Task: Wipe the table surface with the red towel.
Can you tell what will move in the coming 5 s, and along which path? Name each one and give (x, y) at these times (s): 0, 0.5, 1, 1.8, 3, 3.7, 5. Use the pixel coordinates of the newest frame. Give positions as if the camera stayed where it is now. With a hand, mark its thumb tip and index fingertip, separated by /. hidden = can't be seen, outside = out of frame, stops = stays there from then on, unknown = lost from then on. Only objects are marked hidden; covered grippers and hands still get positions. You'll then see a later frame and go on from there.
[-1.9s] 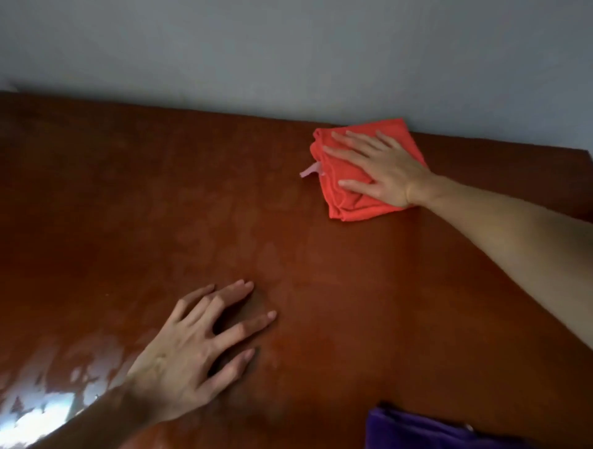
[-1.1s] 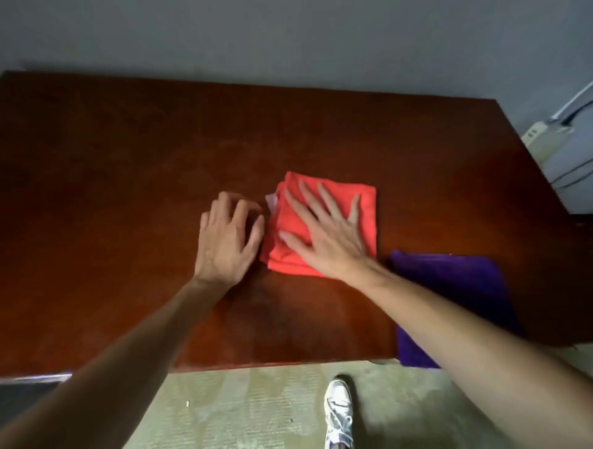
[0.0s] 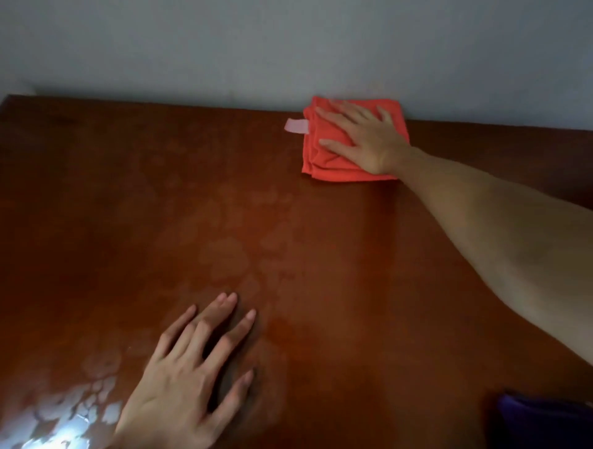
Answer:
red towel with pink tag: (356, 140) (324, 269) (250, 441) (281, 141) (167, 282) (183, 156) (99, 141)
left hand: (250, 371)/(251, 310) (238, 359)/(234, 307) (129, 351)/(140, 296) (130, 336)/(148, 284) (11, 361)/(51, 311) (10, 344)/(40, 293) outside
right hand: (324, 141)/(319, 109) (273, 273)/(291, 217) outside/(190, 402) (242, 140)/(254, 106) (140, 308)/(124, 257) (135, 154)/(155, 118) (56, 150)/(69, 115)

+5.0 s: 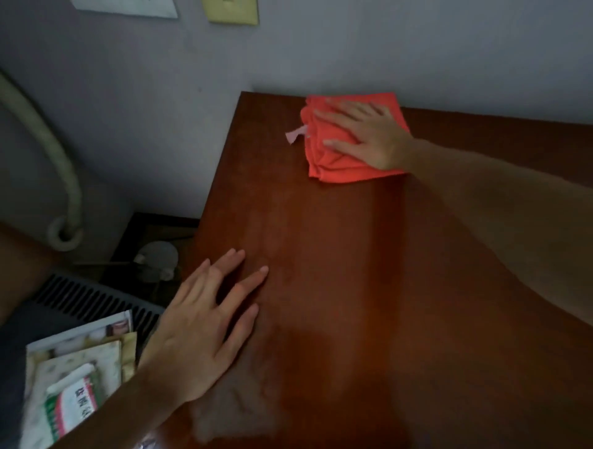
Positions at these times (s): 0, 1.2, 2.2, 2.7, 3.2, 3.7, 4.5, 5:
red towel with pink tag: (356, 138) outside (272, 117) (219, 346) (196, 448) (169, 400) (215, 385) (194, 436)
left hand: (254, 305)/(261, 268) (137, 346)/(158, 315) (202, 298)/(204, 265) (94, 323)/(103, 302) (192, 386)/(181, 325) (128, 381)/(116, 337) (179, 368)/(180, 310) (71, 396)/(114, 350)
right hand: (326, 144)/(318, 113) outside/(169, 412) (234, 117)/(240, 88) (158, 359)/(181, 285) (208, 422)/(260, 330) (210, 406)/(247, 375) (193, 379)/(230, 300) outside/(157, 372)

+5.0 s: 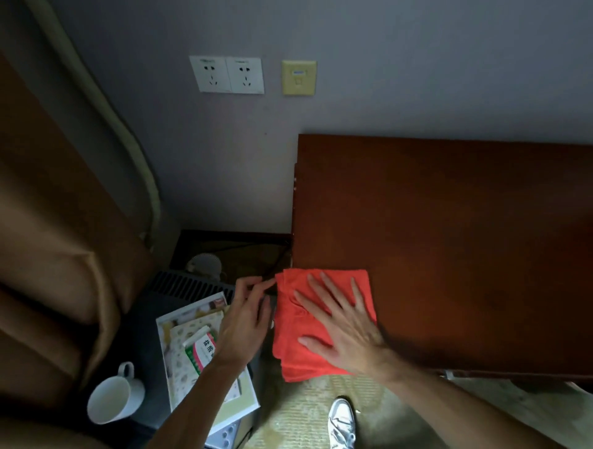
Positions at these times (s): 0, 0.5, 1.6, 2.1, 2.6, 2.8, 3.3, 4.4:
red towel with pink tag: (324, 322) (322, 181) (381, 331) (377, 177) (389, 168) (418, 225) (458, 305) (469, 228)
left hand: (267, 298)/(275, 281) (314, 250)/(312, 235) (338, 271)/(338, 259) (376, 266)/(378, 248) (377, 264)/(378, 245) (375, 265)/(370, 251) (409, 272)/(399, 260) (435, 263)/(421, 237)
right hand: (302, 338)/(297, 293) (310, 190)/(297, 168) (372, 349)/(354, 308) (366, 179)/(357, 160) (373, 166)/(379, 148) (401, 226)/(405, 199) (443, 309)/(425, 274) (452, 218)/(463, 197)

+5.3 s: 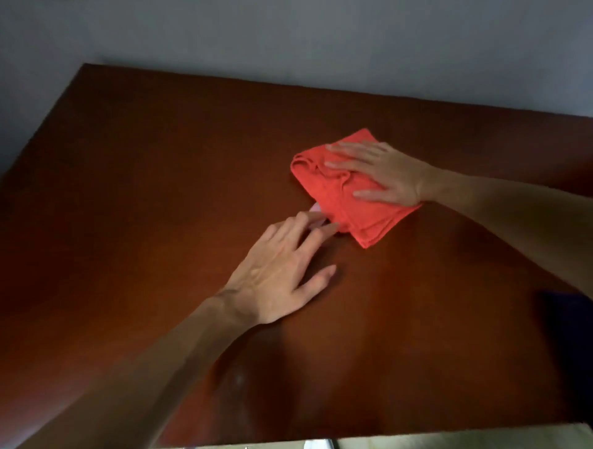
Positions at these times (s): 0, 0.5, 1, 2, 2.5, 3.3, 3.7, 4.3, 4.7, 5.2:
red towel with pink tag: (358, 186) (369, 112) (456, 314) (456, 121) (498, 176) (539, 188) (525, 133) outside outside (589, 137)
left hand: (334, 266)/(336, 226) (348, 267)/(359, 238) (331, 262)/(328, 247) (461, 254)/(461, 230) (467, 250)/(469, 225) (532, 255)/(521, 225) (529, 250)/(522, 221) (558, 245)/(526, 229) outside/(568, 205) outside/(586, 199)
right hand: (349, 191)/(328, 159) (351, 107)/(355, 85) (436, 334)/(433, 265) (445, 123)/(434, 98) (488, 178)/(483, 145) (534, 194)/(508, 161) (522, 135)/(502, 110) outside outside (591, 137)/(564, 115)

